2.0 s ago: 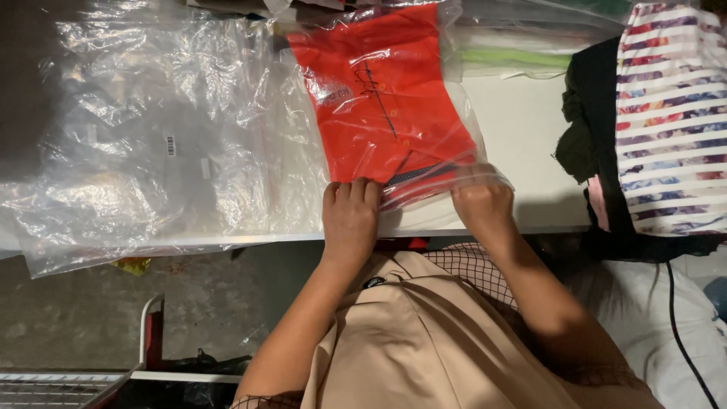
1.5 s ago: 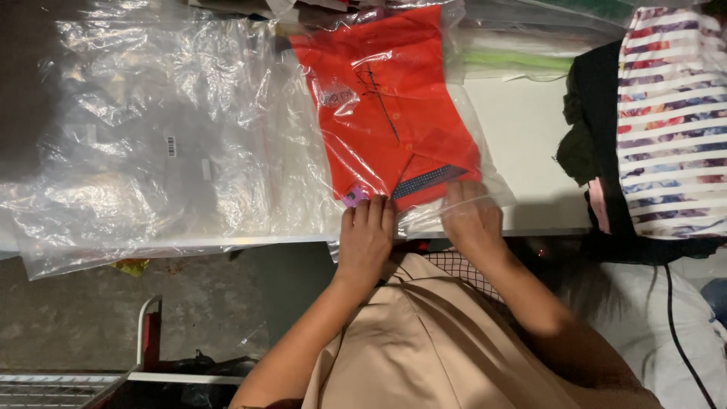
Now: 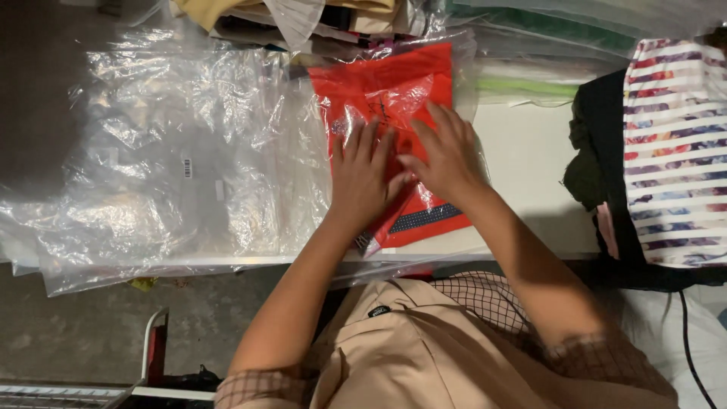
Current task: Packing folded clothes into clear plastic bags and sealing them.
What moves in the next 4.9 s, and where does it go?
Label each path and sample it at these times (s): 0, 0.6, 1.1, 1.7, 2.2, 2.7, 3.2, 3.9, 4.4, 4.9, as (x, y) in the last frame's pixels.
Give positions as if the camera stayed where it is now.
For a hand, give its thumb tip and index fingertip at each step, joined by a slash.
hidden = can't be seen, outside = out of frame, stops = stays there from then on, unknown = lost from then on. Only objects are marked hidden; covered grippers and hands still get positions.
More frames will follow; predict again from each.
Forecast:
red polo shirt in a clear plastic bag: (400, 150) (401, 153) (389, 147) stops
left hand: (406, 177)/(385, 133) (397, 166)/(372, 125) (466, 243)/(462, 227) (446, 255)/(449, 238) (481, 232)/(471, 229) (482, 231)/(475, 229) (472, 235)/(469, 228) (465, 239)/(462, 237) (450, 247)/(451, 238) (452, 247)/(452, 241)
right hand: (409, 160)/(420, 123) (407, 141)/(424, 102) (497, 248)/(494, 231) (491, 237)/(491, 231) (489, 228)/(493, 224) (488, 227)/(492, 225) (490, 227)/(495, 225) (487, 234)/(482, 234) (483, 234)/(480, 235) (476, 238)/(473, 241)

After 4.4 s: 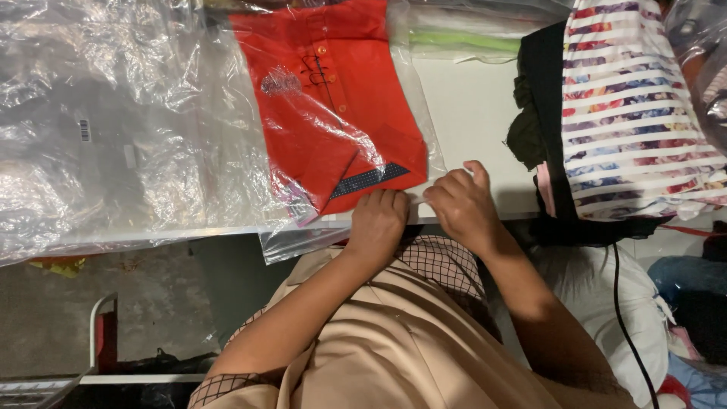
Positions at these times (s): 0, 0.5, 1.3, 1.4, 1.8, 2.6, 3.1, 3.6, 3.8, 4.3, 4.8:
left hand: (400, 214)/(400, 204) (402, 213)/(402, 207) (390, 225)/(392, 211) (391, 224)/(391, 211) (378, 228)/(377, 215) (362, 231)/(361, 216) (363, 231)/(364, 218) (361, 243)/(352, 224) (358, 239)/(353, 224) (352, 244)/(344, 226) (346, 244)/(342, 228)
right hand: (431, 199)/(428, 199) (425, 203)/(422, 207) (410, 211)/(407, 212) (411, 210)/(407, 211) (405, 214)/(402, 212) (395, 215)/(394, 213) (382, 217)/(381, 217) (382, 223)/(378, 217) (370, 223)/(369, 222) (375, 223)/(372, 222) (364, 226)/(359, 225)

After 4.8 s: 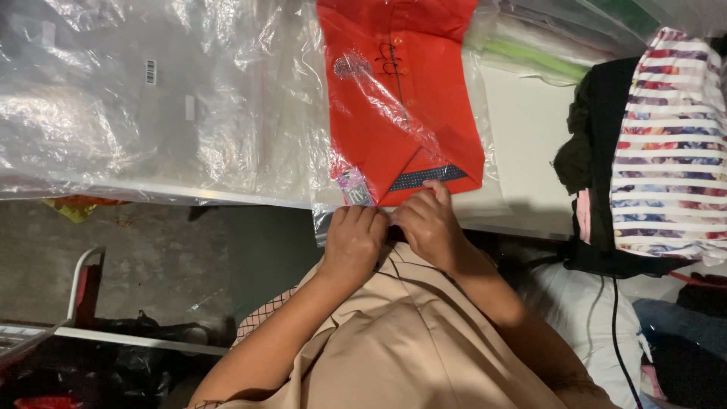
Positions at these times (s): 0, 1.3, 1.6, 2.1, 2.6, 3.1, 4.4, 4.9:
left hand: (383, 234)/(382, 218) (364, 233)/(362, 218) (363, 231)/(363, 218) (354, 230)/(354, 221) (352, 230)/(351, 226) (353, 229)/(351, 226) (349, 234)/(347, 227) (347, 232)/(345, 227)
right hand: (401, 220)/(398, 218) (390, 219)/(385, 216) (385, 220)/(378, 216) (383, 216)/(375, 213) (381, 219)/(375, 213) (376, 220)/(379, 215) (375, 223)/(368, 221) (370, 223)/(365, 221)

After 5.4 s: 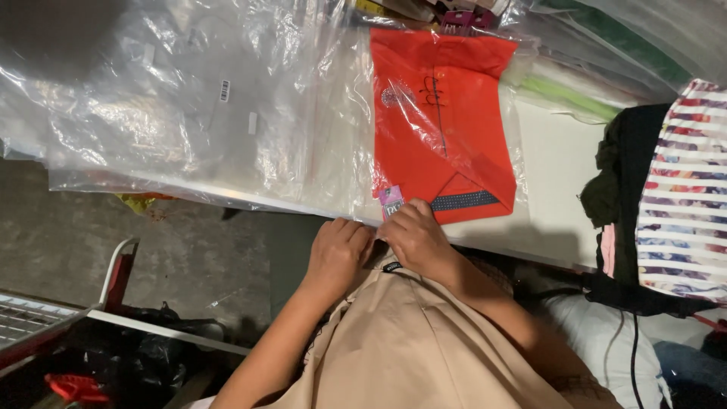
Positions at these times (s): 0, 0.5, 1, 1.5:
right hand: (387, 237)/(383, 235) (383, 239)/(380, 234) (408, 247)/(408, 245) (540, 232)/(542, 232)

